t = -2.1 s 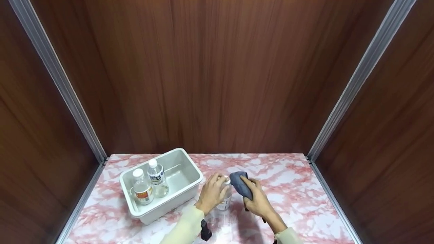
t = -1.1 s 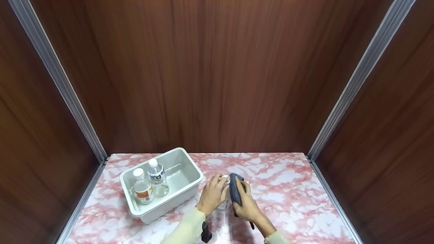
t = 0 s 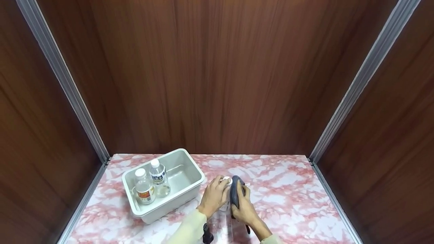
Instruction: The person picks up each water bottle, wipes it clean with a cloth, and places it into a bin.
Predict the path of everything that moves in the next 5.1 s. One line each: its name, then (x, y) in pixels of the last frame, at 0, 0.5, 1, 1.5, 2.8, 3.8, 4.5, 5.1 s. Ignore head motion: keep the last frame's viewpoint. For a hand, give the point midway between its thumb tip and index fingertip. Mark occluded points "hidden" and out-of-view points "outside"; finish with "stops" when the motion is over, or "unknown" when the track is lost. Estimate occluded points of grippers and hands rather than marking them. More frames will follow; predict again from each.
dark gray cloth: (235, 192) (236, 192) (235, 193) (235, 194) (235, 199) (234, 205) (235, 206) (246, 189)
right hand: (240, 191) (240, 191) (240, 191) (240, 193) (239, 198) (239, 203) (241, 203) (251, 186)

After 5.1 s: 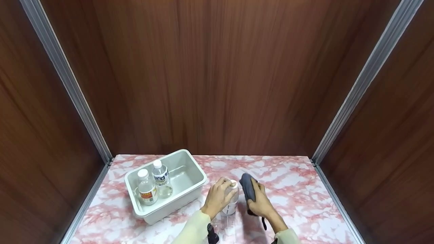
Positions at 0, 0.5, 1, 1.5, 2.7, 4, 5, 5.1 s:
dark gray cloth: (248, 190) (242, 186) (240, 187) (240, 188) (240, 190) (241, 194) (240, 200) (240, 201)
right hand: (254, 187) (246, 183) (243, 185) (243, 187) (243, 189) (244, 193) (243, 197) (243, 198)

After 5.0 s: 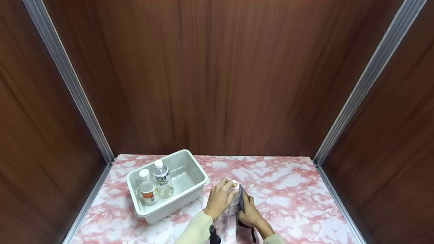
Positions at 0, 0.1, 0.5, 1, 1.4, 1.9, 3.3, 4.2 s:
dark gray cloth: (241, 201) (241, 201) (242, 203) (241, 207) (242, 208) (250, 193) stops
right hand: (244, 198) (244, 198) (244, 199) (243, 203) (245, 202) (255, 190) (246, 187) (245, 188)

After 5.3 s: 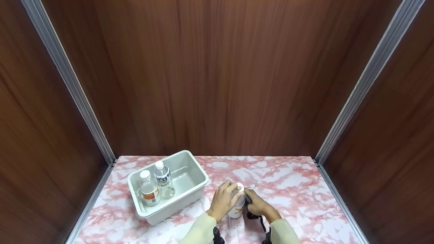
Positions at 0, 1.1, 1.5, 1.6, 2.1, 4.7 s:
dark gray cloth: (248, 203) (249, 206) (251, 186) (250, 185) (248, 189) (250, 209)
right hand: (247, 196) (249, 199) (254, 183) (253, 182) (248, 185) (250, 203)

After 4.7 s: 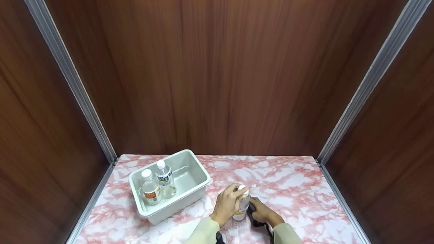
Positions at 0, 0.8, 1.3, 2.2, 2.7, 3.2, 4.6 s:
clear water bottle with white and yellow label: (241, 203) (240, 206) (234, 211) (229, 195) (224, 179) (216, 164) (184, 158)
dark gray cloth: (252, 209) (250, 208) (247, 209) (242, 210) (247, 205) stops
left hand: (251, 189) (250, 192) (244, 194) (235, 178) (228, 161) (219, 147) (190, 141)
right hand: (252, 203) (253, 208) (247, 212) (239, 200) (233, 192) (218, 189) (200, 195)

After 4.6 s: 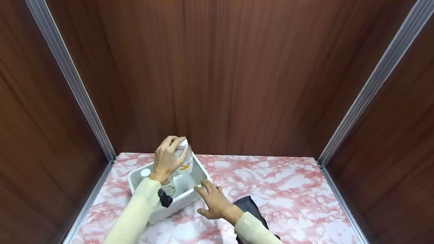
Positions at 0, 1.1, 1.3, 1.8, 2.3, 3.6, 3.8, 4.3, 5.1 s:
clear water bottle with white and yellow label: (184, 158) (184, 162) (184, 163) (183, 167) (184, 169) (185, 175) stops
left hand: (190, 141) (191, 146) (191, 147) (191, 150) (192, 153) (192, 159) (191, 158) (187, 159) (187, 157)

